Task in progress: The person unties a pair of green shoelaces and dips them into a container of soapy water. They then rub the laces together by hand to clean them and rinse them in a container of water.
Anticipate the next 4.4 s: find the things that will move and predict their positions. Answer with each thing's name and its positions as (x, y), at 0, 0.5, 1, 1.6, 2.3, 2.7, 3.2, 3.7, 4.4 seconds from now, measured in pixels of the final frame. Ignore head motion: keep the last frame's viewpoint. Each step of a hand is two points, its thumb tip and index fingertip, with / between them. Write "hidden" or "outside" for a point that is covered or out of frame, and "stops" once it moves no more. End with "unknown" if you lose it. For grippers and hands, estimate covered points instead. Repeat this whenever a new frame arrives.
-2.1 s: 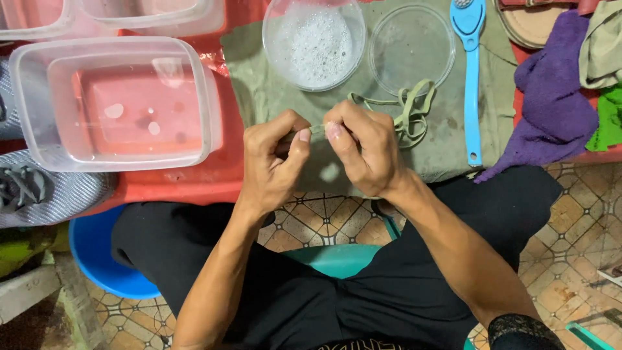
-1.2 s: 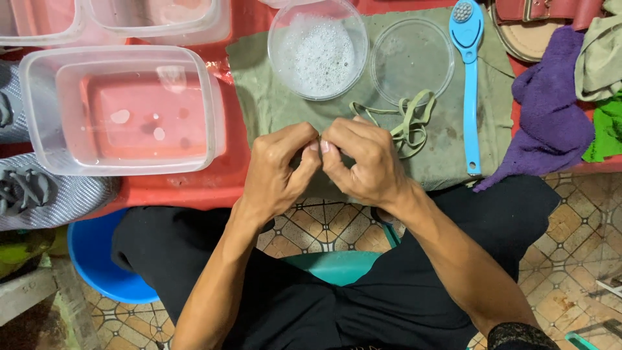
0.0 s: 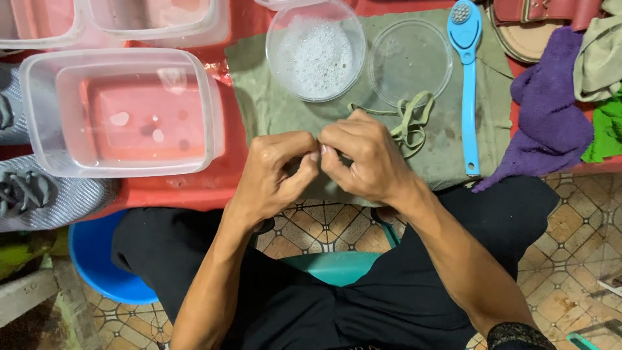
left hand: (317, 151)/(312, 168) (316, 151)/(311, 168) (311, 146)/(309, 163) (312, 145)/(310, 162) (312, 142)/(309, 161) (304, 138)/(302, 159) (313, 142)/(312, 159) (312, 139)/(313, 155) (311, 141)/(310, 160)
right hand: (323, 146)/(321, 152) (317, 148)/(317, 152) (318, 145)/(326, 157) (320, 146)/(322, 156) (320, 147)/(321, 161) (320, 133)/(320, 152) (316, 144)/(326, 160) (316, 146)/(326, 159) (315, 150)/(323, 161)

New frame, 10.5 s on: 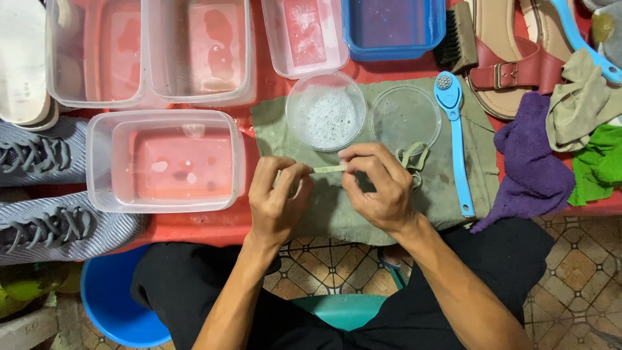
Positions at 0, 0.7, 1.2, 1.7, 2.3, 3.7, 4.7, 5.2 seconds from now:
left hand: (298, 165)/(305, 168) (313, 172)/(315, 157) (323, 176)/(332, 178) (324, 180)/(325, 187) (323, 181)/(326, 189) (323, 181)/(325, 187) (319, 179)/(323, 187) (324, 183)/(327, 192)
right hand: (347, 158)/(347, 169) (335, 166)/(331, 165) (338, 173)/(332, 175) (333, 175)/(334, 184) (329, 187)/(325, 193) (331, 185)/(330, 188) (326, 188)/(327, 191) (330, 192)/(331, 196)

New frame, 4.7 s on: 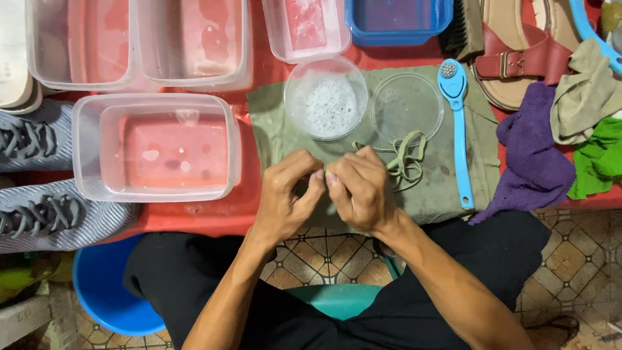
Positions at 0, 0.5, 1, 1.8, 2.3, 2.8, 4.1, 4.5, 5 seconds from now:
left hand: (321, 169)/(325, 178) (326, 174)/(328, 182) (325, 172)/(324, 186) (322, 170)/(320, 186) (321, 169)/(324, 188) (323, 168)/(325, 185) (322, 172)/(323, 186) (326, 173)/(327, 187) (329, 174)/(328, 190)
right hand: (328, 179)/(328, 182) (331, 182)/(332, 186) (327, 176)/(336, 181) (329, 171)/(336, 176) (332, 167)/(330, 181) (327, 174)/(330, 186) (325, 177)/(338, 190) (330, 172)/(337, 184) (332, 176)/(345, 193)

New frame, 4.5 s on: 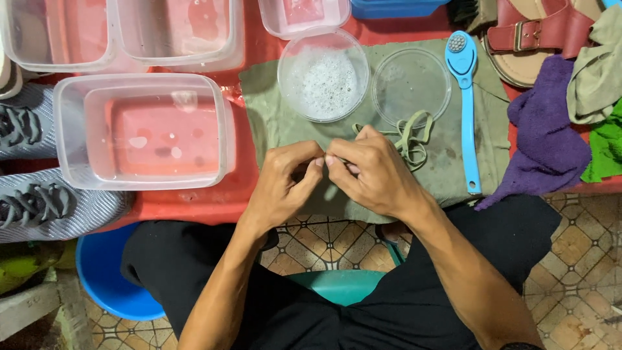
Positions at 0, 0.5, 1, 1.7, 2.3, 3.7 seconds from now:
right hand: (327, 156)/(334, 169) (328, 161)/(343, 179) (327, 153)/(341, 174) (332, 154)/(335, 175) (324, 161)/(328, 175) (325, 169)/(336, 183)

